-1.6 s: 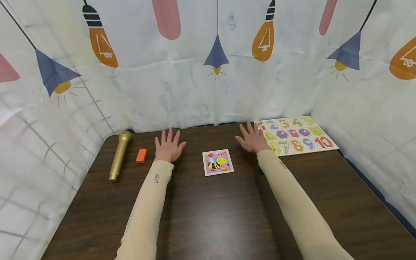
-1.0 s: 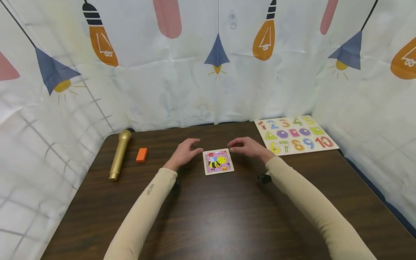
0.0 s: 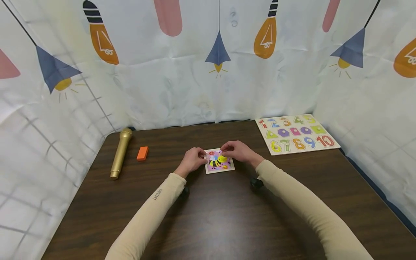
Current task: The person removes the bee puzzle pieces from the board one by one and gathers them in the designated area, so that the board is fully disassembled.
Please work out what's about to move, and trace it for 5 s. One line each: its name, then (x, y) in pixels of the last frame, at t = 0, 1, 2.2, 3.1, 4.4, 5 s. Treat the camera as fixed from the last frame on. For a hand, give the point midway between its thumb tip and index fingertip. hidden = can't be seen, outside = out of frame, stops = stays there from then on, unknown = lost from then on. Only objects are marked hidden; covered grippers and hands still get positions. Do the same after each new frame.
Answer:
right hand: (215, 153) (203, 155) (204, 158) (205, 156) (202, 160) (202, 160)

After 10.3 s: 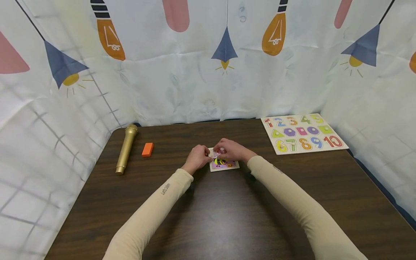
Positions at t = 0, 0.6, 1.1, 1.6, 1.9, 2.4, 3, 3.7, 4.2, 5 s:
pink corner puzzle piece with red flower: (218, 153) (218, 153) (218, 153) (218, 153) (219, 153) (233, 142) (242, 141) stops
right hand: (209, 155) (211, 155) (210, 155) (210, 155) (211, 155) (227, 144) (237, 142) (235, 142) (232, 143) (226, 145)

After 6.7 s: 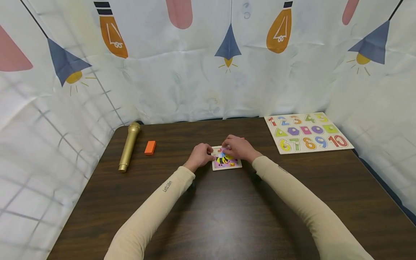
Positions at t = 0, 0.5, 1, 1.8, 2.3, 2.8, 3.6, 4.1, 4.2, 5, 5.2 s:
left hand: (207, 156) (208, 156) (208, 156) (207, 156) (207, 156) (208, 156) (207, 156) (207, 157) (208, 156) (213, 158) (216, 159)

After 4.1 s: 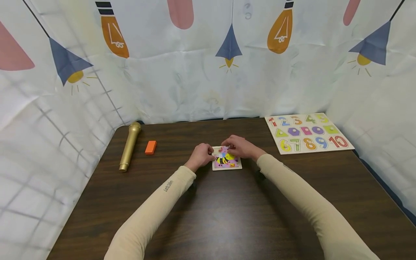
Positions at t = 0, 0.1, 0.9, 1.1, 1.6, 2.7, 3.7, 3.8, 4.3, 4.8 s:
pink edge puzzle piece with blue patch: (224, 149) (224, 149) (225, 150) (225, 149) (225, 150) (225, 150) (225, 149) (225, 149) (227, 148) (233, 146)
left hand: (208, 157) (208, 156) (214, 158) (217, 159) stops
right hand: (219, 150) (220, 150) (219, 151) (220, 151) (219, 149) (219, 151) (219, 150) (218, 150) (223, 149) (227, 147)

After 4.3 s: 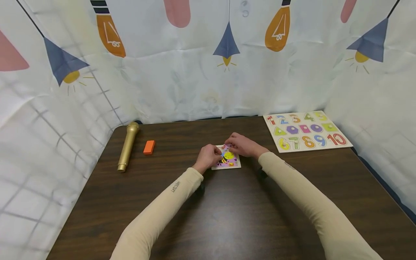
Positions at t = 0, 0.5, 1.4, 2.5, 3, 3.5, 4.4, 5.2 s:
pink edge puzzle piece with blue patch: (226, 147) (231, 145) (251, 138) stops
right hand: (221, 148) (225, 146) (248, 138) (247, 138) (239, 141) (228, 150) (224, 151) (224, 152)

